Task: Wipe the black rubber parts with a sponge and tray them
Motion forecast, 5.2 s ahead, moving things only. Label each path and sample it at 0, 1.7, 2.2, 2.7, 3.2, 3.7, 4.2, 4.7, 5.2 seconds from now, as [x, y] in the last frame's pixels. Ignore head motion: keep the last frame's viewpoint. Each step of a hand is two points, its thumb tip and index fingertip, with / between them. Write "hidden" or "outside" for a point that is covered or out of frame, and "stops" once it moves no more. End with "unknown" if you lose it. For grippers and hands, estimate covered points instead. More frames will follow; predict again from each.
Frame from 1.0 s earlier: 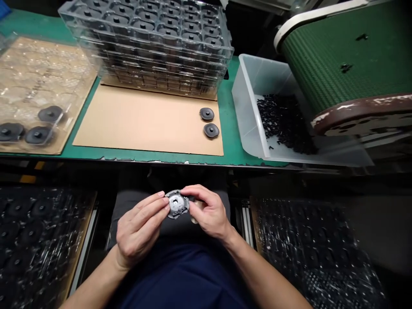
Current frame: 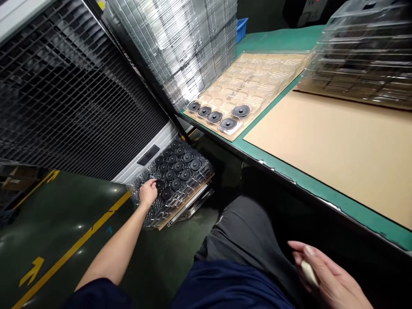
cream sponge: [310, 274] hidden hidden outside outside outside outside outside outside
black oval rubber part: hidden hidden hidden outside [364, 277] [397, 305] [399, 308] outside [396, 305]

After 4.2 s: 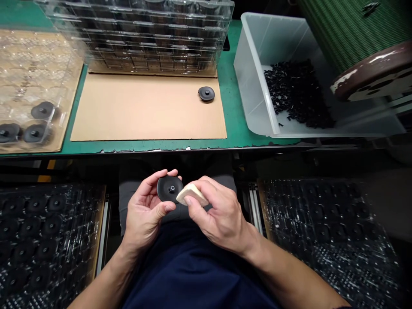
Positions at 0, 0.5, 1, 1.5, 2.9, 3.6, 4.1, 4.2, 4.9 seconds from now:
cream sponge: [191, 195] [188, 198] [187, 195] [188, 194] [192, 194] [178, 201] [173, 210] [183, 188] [186, 189]
black oval rubber part: [170, 189] [169, 189] [168, 189] [170, 190] [173, 195] [174, 211] [173, 215] [174, 196] [171, 190]
left hand: [175, 200]/[164, 171] [175, 203]/[163, 172] [175, 203]/[163, 172] [171, 197]/[168, 172] [167, 185]/[180, 183] [171, 188]/[182, 201] [172, 190]/[182, 211] [166, 186]/[176, 185] [167, 192]/[169, 178]
right hand: [192, 193]/[187, 196] [188, 195]/[184, 197] [186, 190]/[183, 194] [186, 192]/[184, 195] [190, 194]/[192, 201] [183, 201]/[176, 198] [179, 211]/[169, 208] [182, 196]/[178, 196] [182, 190]/[182, 194]

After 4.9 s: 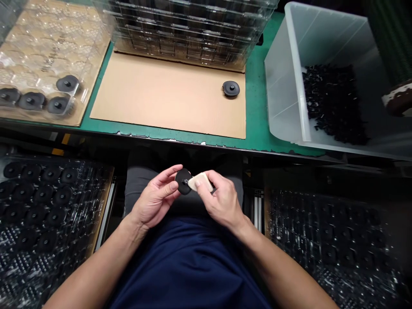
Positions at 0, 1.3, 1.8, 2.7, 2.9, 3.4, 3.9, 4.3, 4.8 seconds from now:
cream sponge: [200, 183] [189, 194] [192, 186] [212, 178] [196, 211] [193, 207] [197, 202] [188, 213] [201, 207]
black oval rubber part: [184, 181] [187, 205] [186, 180] [184, 185] [184, 189] [181, 182] [185, 185] [177, 188] [184, 193]
left hand: [182, 183]/[183, 169] [184, 186]/[192, 199] [185, 191]/[179, 168] [176, 187]/[181, 169] [186, 181]/[187, 172] [196, 183]/[188, 173] [186, 180]/[187, 170] [188, 179]/[184, 180] [174, 185]/[177, 180]
right hand: [196, 183]/[194, 187] [192, 196]/[186, 192] [190, 186]/[193, 193] [208, 177]/[204, 175] [192, 190]/[196, 203] [192, 187]/[194, 206] [193, 181]/[193, 198] [183, 192]/[190, 208] [191, 188]/[195, 202]

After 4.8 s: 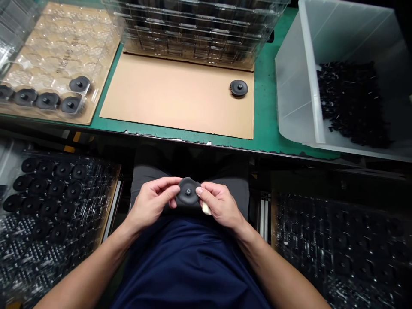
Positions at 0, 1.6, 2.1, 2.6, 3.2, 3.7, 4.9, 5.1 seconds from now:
cream sponge: [205, 208] hidden hidden [231, 128] [237, 122] [238, 122] [184, 192] [185, 191]
black oval rubber part: [188, 192] [35, 79] [52, 80] stops
black oval rubber part: [239, 88] [239, 88] [239, 88] [239, 88] [239, 88] [222, 87] [172, 183] [168, 183]
left hand: [178, 184]/[182, 180] [15, 73]/[15, 72] [37, 68]/[41, 74] [70, 82]/[70, 88] [237, 92]/[246, 69] [241, 53]/[235, 65] [165, 188]/[169, 164] [163, 189]/[168, 162]

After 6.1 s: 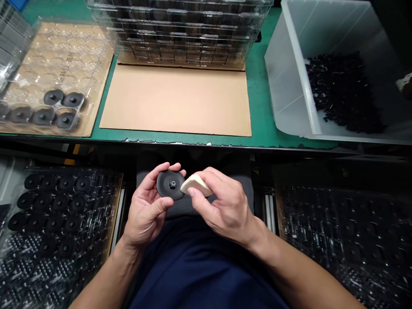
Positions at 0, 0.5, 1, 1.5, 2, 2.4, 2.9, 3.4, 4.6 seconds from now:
cream sponge: [195, 185] [194, 184] [203, 167] [194, 177] [191, 187] [196, 180] [194, 187] [181, 197] [187, 178]
black oval rubber part: [171, 185] [173, 184] [169, 181] [173, 184] [174, 185] [177, 191] [180, 198] [178, 204] [180, 184]
left hand: [173, 194]/[167, 165] [177, 194]/[168, 164] [172, 193]/[165, 163] [167, 185]/[170, 164] [165, 176]/[175, 168] [168, 179]/[181, 173] [174, 183]/[188, 180] [176, 185]/[190, 200] [171, 178]/[179, 171]
right hand: [195, 190]/[190, 192] [193, 187]/[190, 189] [200, 171]/[195, 171] [192, 182]/[189, 187] [189, 187]/[190, 193] [196, 183]/[196, 191] [194, 189]/[192, 194] [186, 198]/[177, 193] [186, 183]/[184, 183]

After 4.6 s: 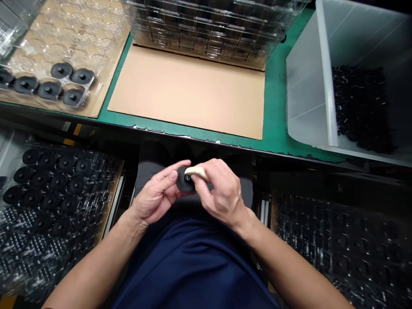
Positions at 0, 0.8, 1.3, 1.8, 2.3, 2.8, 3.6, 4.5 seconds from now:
cream sponge: [196, 173] [198, 174] [191, 187] [195, 176] [197, 181] [192, 184] [193, 181] [220, 186]
black oval rubber part: [185, 179] [179, 173] [184, 198] [187, 187] [181, 173] [184, 197] [182, 171] [188, 183]
left hand: [180, 171]/[187, 165] [175, 176]/[173, 156] [181, 180]/[191, 195] [179, 177]/[189, 177] [187, 186]/[173, 157] [178, 183]/[189, 185] [186, 188]/[174, 160] [179, 185]/[186, 162]
right hand: [196, 178]/[192, 177] [196, 178]/[193, 182] [194, 189]/[188, 186] [198, 181]/[194, 182] [194, 181]/[197, 189] [192, 187]/[189, 187] [189, 182]/[193, 190] [214, 173]/[212, 179]

